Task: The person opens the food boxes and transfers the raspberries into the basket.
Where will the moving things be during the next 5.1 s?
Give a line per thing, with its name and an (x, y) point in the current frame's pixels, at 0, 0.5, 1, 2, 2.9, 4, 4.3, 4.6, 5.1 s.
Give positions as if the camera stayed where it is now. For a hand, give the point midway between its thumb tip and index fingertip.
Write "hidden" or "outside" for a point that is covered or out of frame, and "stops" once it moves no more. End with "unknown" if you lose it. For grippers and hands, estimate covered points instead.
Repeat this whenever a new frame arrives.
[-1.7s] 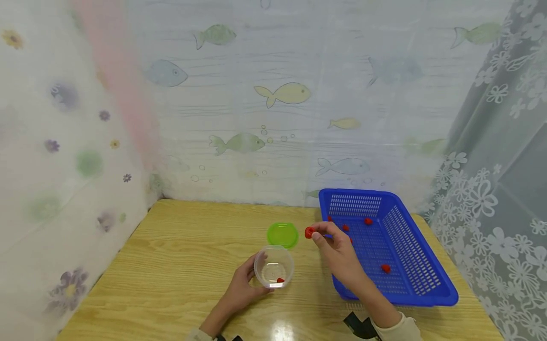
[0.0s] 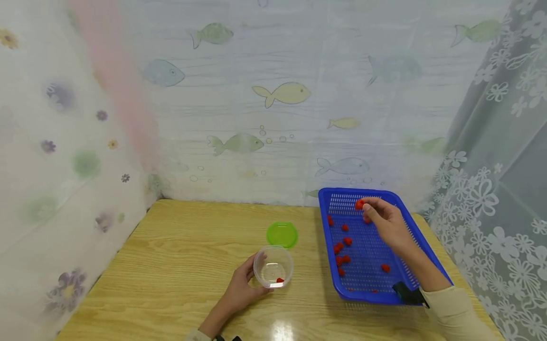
right hand: (359, 205) (357, 202) (351, 207) (352, 209) (291, 257) (273, 273) (274, 277) stops

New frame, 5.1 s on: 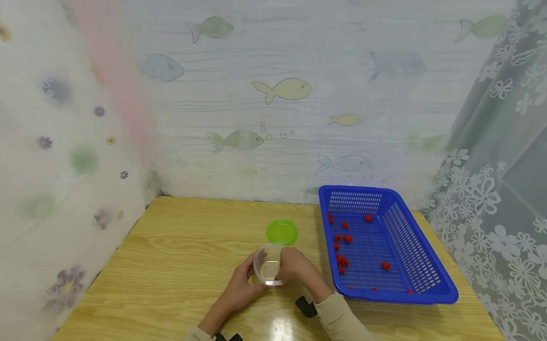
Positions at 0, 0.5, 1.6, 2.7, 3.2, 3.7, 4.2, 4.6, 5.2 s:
red raspberry: hidden hidden (274, 271) (278, 255) (282, 245) (283, 241) (288, 241) (307, 232) (339, 217)
right hand: (274, 277) (278, 280) (272, 272) (275, 256) (279, 246) (280, 242) (286, 241) (305, 232) (338, 217)

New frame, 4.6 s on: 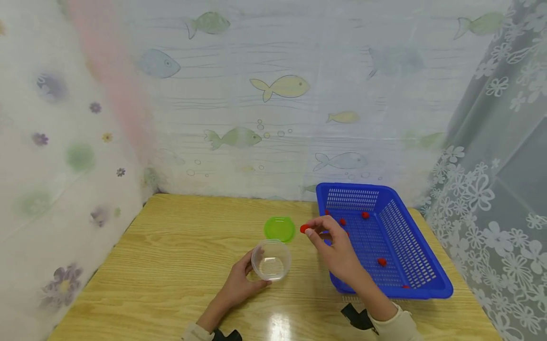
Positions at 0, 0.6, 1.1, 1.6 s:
red raspberry: (304, 228) (336, 214) (348, 202) (350, 199)
right hand: (303, 229) (335, 214) (347, 205) (349, 199)

